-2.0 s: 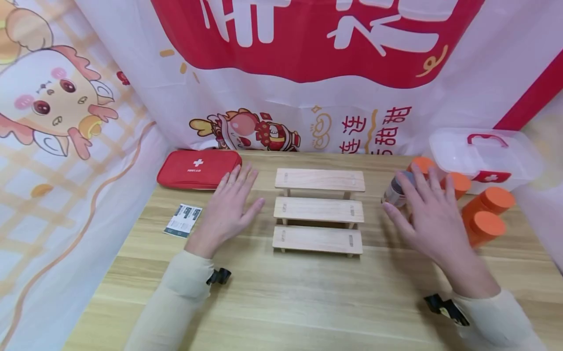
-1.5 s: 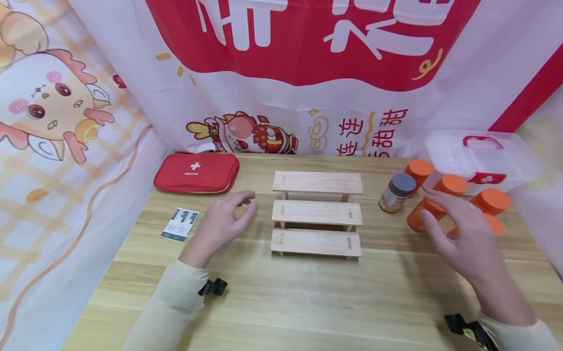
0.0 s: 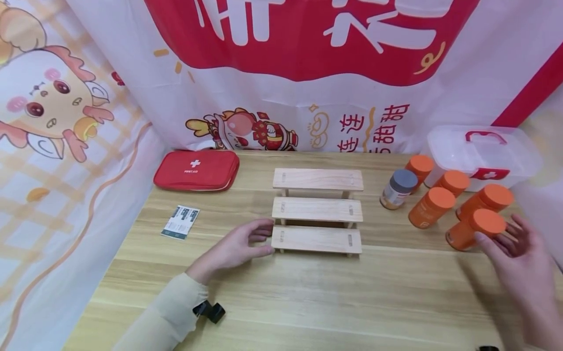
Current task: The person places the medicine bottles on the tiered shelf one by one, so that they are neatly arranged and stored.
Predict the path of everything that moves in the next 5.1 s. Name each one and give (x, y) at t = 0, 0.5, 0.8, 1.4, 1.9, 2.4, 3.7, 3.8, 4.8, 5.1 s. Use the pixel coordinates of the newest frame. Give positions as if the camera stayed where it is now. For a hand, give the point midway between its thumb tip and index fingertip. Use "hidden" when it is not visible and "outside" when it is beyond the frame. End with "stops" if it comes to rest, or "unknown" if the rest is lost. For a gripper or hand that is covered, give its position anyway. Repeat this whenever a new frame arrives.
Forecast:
orange medicine bottle: (475, 229) (473, 229) (472, 228) (471, 233) (464, 228) (441, 215) (352, 172) (348, 170) (301, 160) (296, 160)
right hand: (488, 222) (482, 219) (481, 219) (480, 224) (469, 221) (446, 209) (355, 161) (349, 158) (299, 150) (292, 151)

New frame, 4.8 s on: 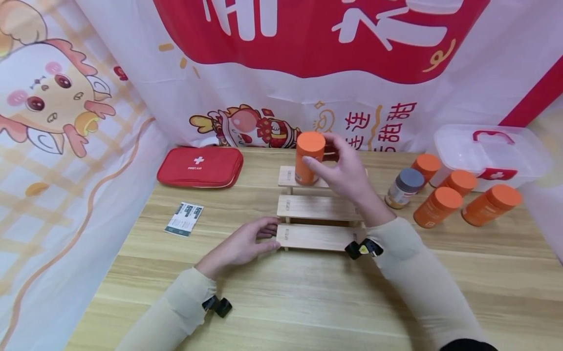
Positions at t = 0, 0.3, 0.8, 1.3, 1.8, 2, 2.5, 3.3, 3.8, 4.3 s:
right hand: (306, 148) (299, 149) (299, 149) (300, 149) (321, 153) (332, 156) (366, 164) (441, 187) (456, 199) (444, 201)

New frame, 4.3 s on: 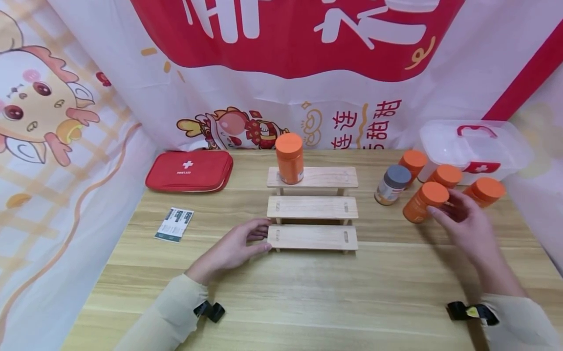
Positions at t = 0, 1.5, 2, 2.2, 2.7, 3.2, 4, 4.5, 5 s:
orange medicine bottle: (425, 202) (427, 203) (433, 191) (430, 188) (402, 172) (371, 158) (337, 157) stops
right hand: (430, 196) (433, 195) (437, 184) (434, 179) (407, 164) (373, 149) (336, 148) stops

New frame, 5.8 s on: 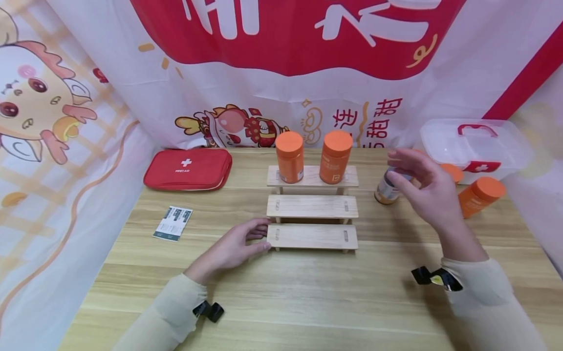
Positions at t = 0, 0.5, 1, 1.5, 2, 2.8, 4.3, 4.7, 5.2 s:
gray-capped medicine bottle: (390, 186) (390, 186) (391, 184) (391, 184) (392, 184) (393, 186) (342, 193) (315, 194) (298, 192)
right hand: (386, 162) (409, 170) (402, 174) (392, 176) (391, 174) (394, 175) (343, 187) (315, 189) (295, 186)

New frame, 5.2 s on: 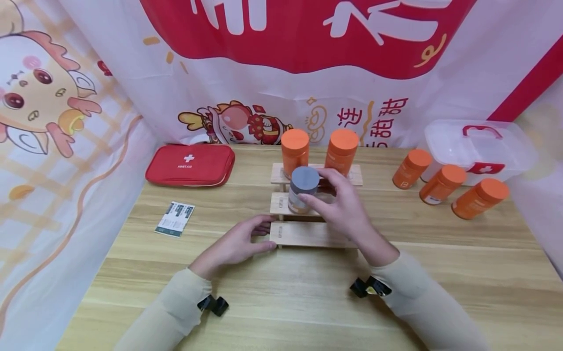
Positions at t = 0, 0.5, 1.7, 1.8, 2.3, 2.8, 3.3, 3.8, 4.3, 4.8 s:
right hand: (300, 184) (296, 184) (309, 195) (314, 198) (350, 198) (395, 190) (446, 185) (492, 182) (496, 186) (483, 186)

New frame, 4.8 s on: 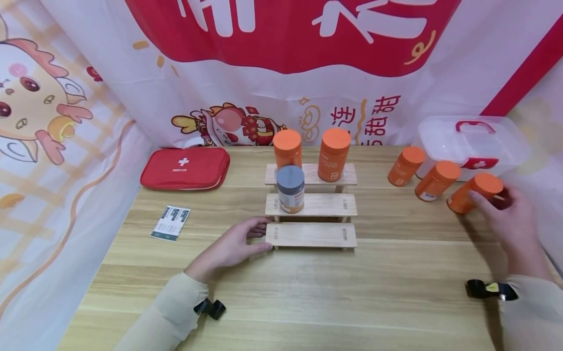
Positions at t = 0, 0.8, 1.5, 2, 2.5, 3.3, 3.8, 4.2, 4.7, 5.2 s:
orange medicine bottle: (474, 194) (483, 194) (494, 196) (482, 194) (460, 191) (406, 189) (373, 187) (348, 189) (331, 191) (331, 190)
right hand: (477, 182) (489, 185) (503, 186) (492, 183) (468, 179) (410, 180) (372, 179) (348, 181) (330, 181) (330, 181)

